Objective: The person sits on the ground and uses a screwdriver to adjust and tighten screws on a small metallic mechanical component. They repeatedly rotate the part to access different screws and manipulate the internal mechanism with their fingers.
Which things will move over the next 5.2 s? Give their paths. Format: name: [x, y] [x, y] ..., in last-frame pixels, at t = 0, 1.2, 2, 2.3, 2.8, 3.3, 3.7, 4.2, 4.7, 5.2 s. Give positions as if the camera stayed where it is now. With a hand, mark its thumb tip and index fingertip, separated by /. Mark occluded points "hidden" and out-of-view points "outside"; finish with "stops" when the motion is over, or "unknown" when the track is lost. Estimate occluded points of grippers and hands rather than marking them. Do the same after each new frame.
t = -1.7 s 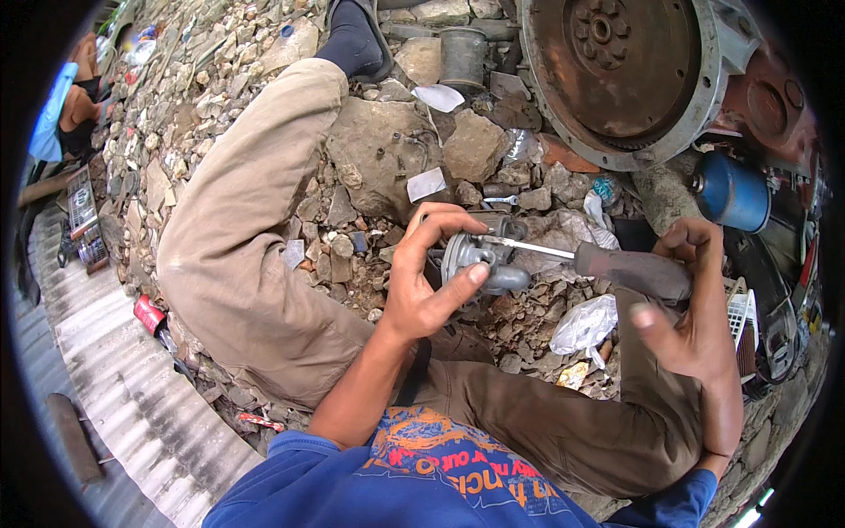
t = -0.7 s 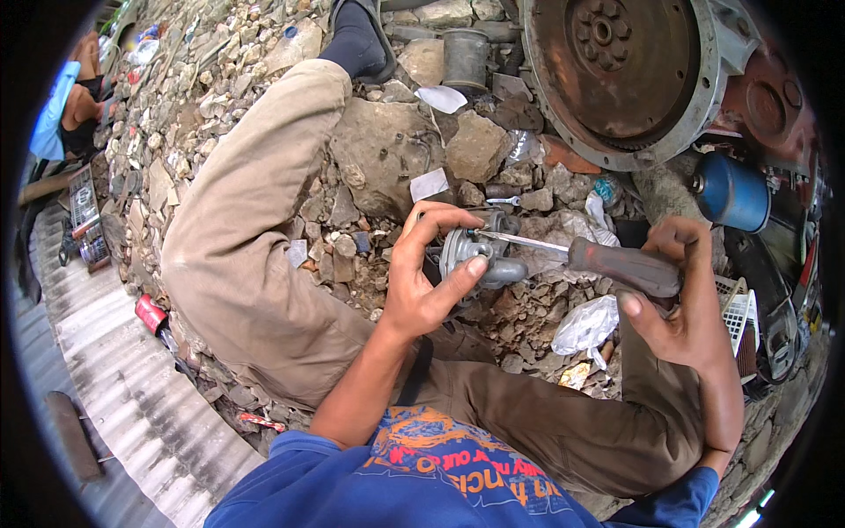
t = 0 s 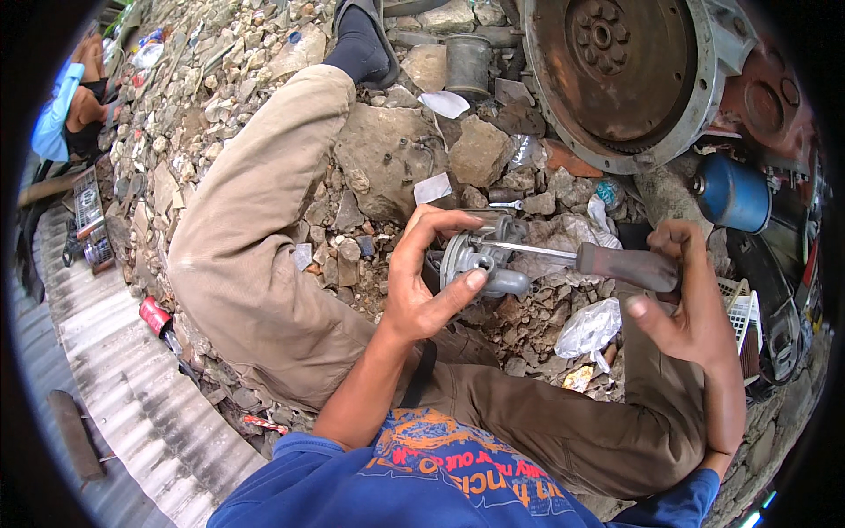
gray metal fuel pump: [481, 260] [480, 256] [477, 258] [476, 259] [481, 261] [487, 278] [507, 301] [512, 309] [514, 341] [510, 360]
screwdriver with dark handle: [599, 261] [593, 258] [588, 261] [585, 258] [592, 261] [598, 269] [626, 290] [641, 299] [598, 304] [565, 323]
left hand: [480, 279]/[471, 225] [482, 270]/[469, 227] [476, 268]/[476, 232] [477, 267]/[474, 230] [481, 270]/[468, 218] [476, 267]/[472, 232] [487, 282]/[501, 253] [485, 283]/[504, 255] [474, 291]/[519, 278] [481, 308]/[533, 272]
right hand: [631, 292]/[651, 243] [621, 290]/[642, 238] [615, 287]/[637, 243] [622, 273]/[630, 249] [638, 280]/[642, 240] [618, 298]/[645, 250] [637, 320]/[670, 254] [666, 334]/[684, 259] [566, 313]/[557, 289] [550, 332]/[527, 309]

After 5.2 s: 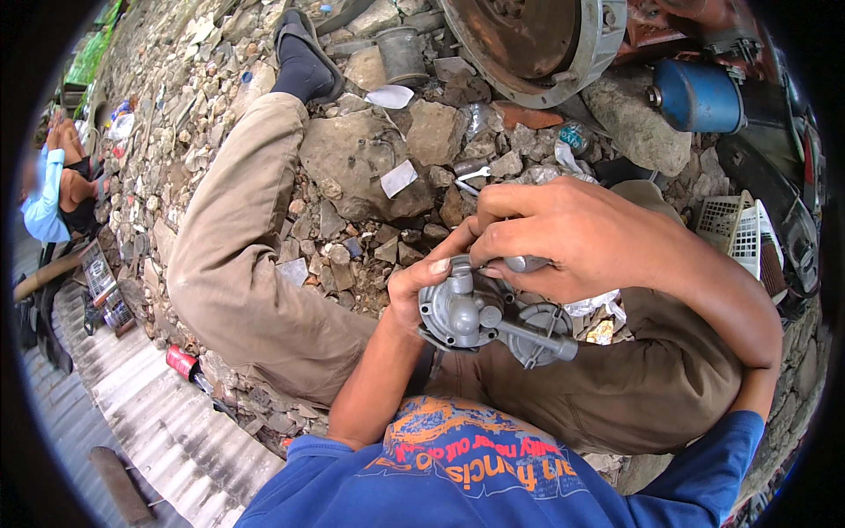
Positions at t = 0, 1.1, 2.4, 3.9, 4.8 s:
gray metal fuel pump: [486, 317] [484, 317] [479, 305] [483, 300] [476, 300]
screwdriver with dark handle: [524, 263] [529, 244] [519, 231] [518, 235] [516, 222]
left hand: [435, 266]/[495, 225] [420, 255]/[490, 228] [420, 232]/[469, 238] [433, 236]/[482, 229] [417, 236]/[477, 228]
right hand: [513, 277]/[476, 256] [498, 277]/[488, 263] [479, 261]/[470, 247] [477, 266]/[466, 248] [479, 259]/[476, 246]

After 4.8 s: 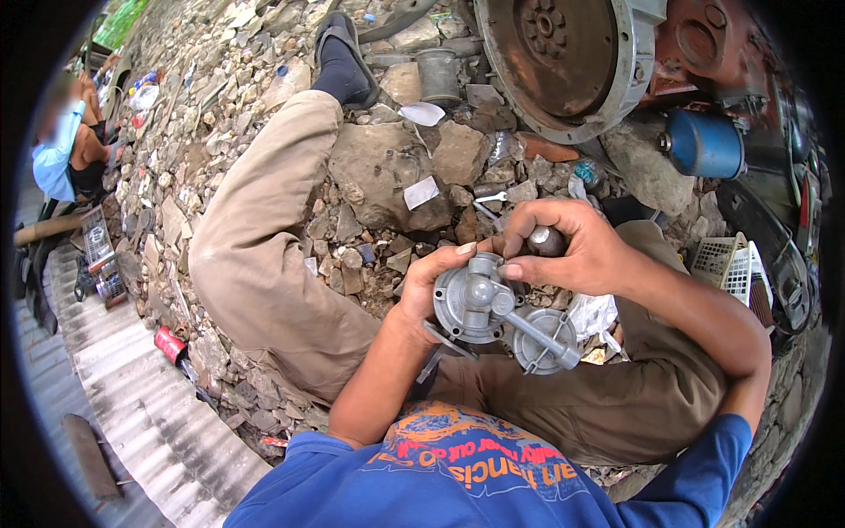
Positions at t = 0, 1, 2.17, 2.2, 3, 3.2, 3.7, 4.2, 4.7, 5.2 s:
gray metal fuel pump: [496, 309] [499, 310] [495, 319] [494, 319] [483, 321] [484, 323] [487, 319] [482, 269] [491, 263] [486, 271]
screwdriver with dark handle: [544, 240] [546, 243] [569, 237] [569, 239] [570, 244] [578, 227] [587, 217] [586, 213] [566, 186] [572, 192]
left hand: [450, 244]/[503, 244] [452, 245]/[499, 243] [460, 274]/[499, 250] [458, 275]/[499, 250] [425, 275]/[483, 250] [431, 279]/[486, 251] [443, 284]/[488, 250] [407, 235]/[455, 209] [411, 227]/[479, 230] [404, 234]/[482, 238]
right hand: [509, 269]/[506, 258] [510, 274]/[498, 258] [529, 251]/[522, 240] [529, 251]/[523, 240] [527, 261]/[516, 244] [534, 237]/[530, 228] [545, 219]/[548, 212] [551, 201]/[551, 197] [528, 168]/[528, 169] [540, 173]/[535, 174]

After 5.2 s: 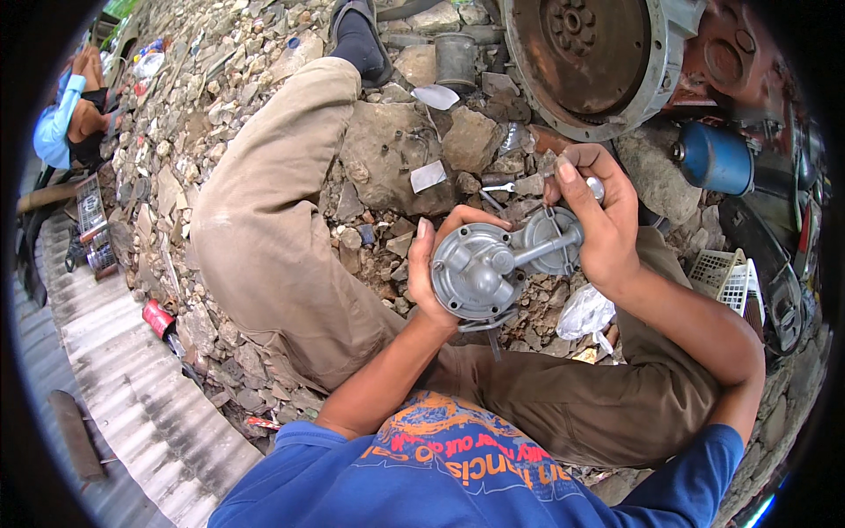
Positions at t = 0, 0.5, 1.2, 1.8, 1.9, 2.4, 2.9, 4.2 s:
gray metal fuel pump: [499, 261] [494, 278] [490, 283] [488, 291] [487, 291] [489, 290] [495, 306] [499, 302]
screwdriver with dark handle: [593, 189] [604, 209] [602, 222] [606, 236] [606, 240] [602, 238] [606, 243] [567, 269]
small metal screw: hidden [553, 196] [555, 210] [557, 225] [555, 229] [555, 232] [550, 247] [503, 275]
left hand: [416, 216]/[494, 227] [396, 226]/[488, 239] [391, 231]/[485, 241] [397, 240]/[486, 246] [398, 238]/[487, 247] [418, 226]/[498, 241] [411, 228]/[501, 261] [473, 251]/[514, 253]
right hand: [563, 166]/[556, 167] [572, 186]/[566, 184] [572, 203]/[566, 197] [573, 222]/[570, 208] [572, 225]/[569, 211] [570, 232]/[570, 214] [560, 255]/[566, 230] [524, 277]/[517, 260]

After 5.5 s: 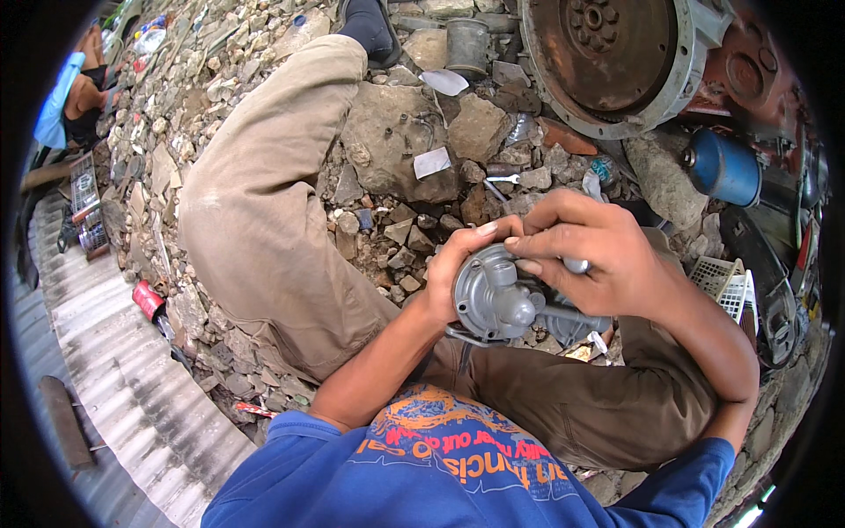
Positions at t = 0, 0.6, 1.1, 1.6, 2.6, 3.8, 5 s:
gray metal fuel pump: [512, 301] [516, 316] [513, 324] [513, 320] [518, 288] [507, 262] [486, 244]
screwdriver with dark handle: [576, 263] [582, 265] [587, 267] [585, 276] [663, 261] [613, 241] [597, 230]
left hand: [480, 218]/[526, 238] [491, 221]/[537, 247] [488, 231]/[533, 266] [495, 224]/[539, 258] [484, 213]/[524, 243] [478, 225]/[504, 218] [459, 212]/[484, 208]
right hand: [532, 270]/[520, 249] [547, 279]/[532, 264] [548, 292]/[532, 274] [546, 293]/[529, 261] [686, 273]/[736, 215] [623, 298]/[647, 216] [623, 271]/[659, 210]

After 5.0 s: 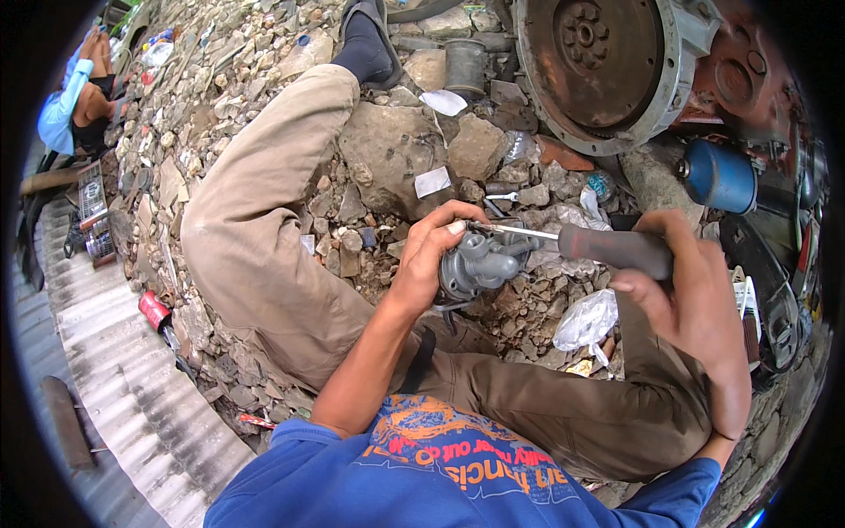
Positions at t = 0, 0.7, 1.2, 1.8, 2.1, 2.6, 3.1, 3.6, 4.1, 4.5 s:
gray metal fuel pump: [483, 261] [486, 261] [485, 263] [484, 262] [483, 264] [479, 258] [478, 250] [477, 242] [473, 240] [470, 241]
screwdriver with dark handle: [588, 246] [608, 225] [599, 249] [596, 247] [593, 249] [589, 222] [585, 243] [589, 235] [582, 245] [575, 259]
left hand: [456, 231]/[482, 226] [458, 231]/[488, 226] [458, 233]/[487, 225] [459, 230]/[487, 225] [460, 235]/[486, 228] [457, 228]/[478, 219] [456, 232]/[470, 217] [455, 238]/[463, 214] [447, 239]/[457, 218] [451, 237]/[456, 221]
right hand: [613, 284]/[648, 224] [648, 264]/[662, 214] [640, 274]/[652, 225] [633, 275]/[647, 222] [631, 277]/[652, 218] [619, 254]/[648, 199] [613, 281]/[641, 221] [624, 267]/[659, 208] [610, 293]/[641, 225] [611, 307]/[640, 248]

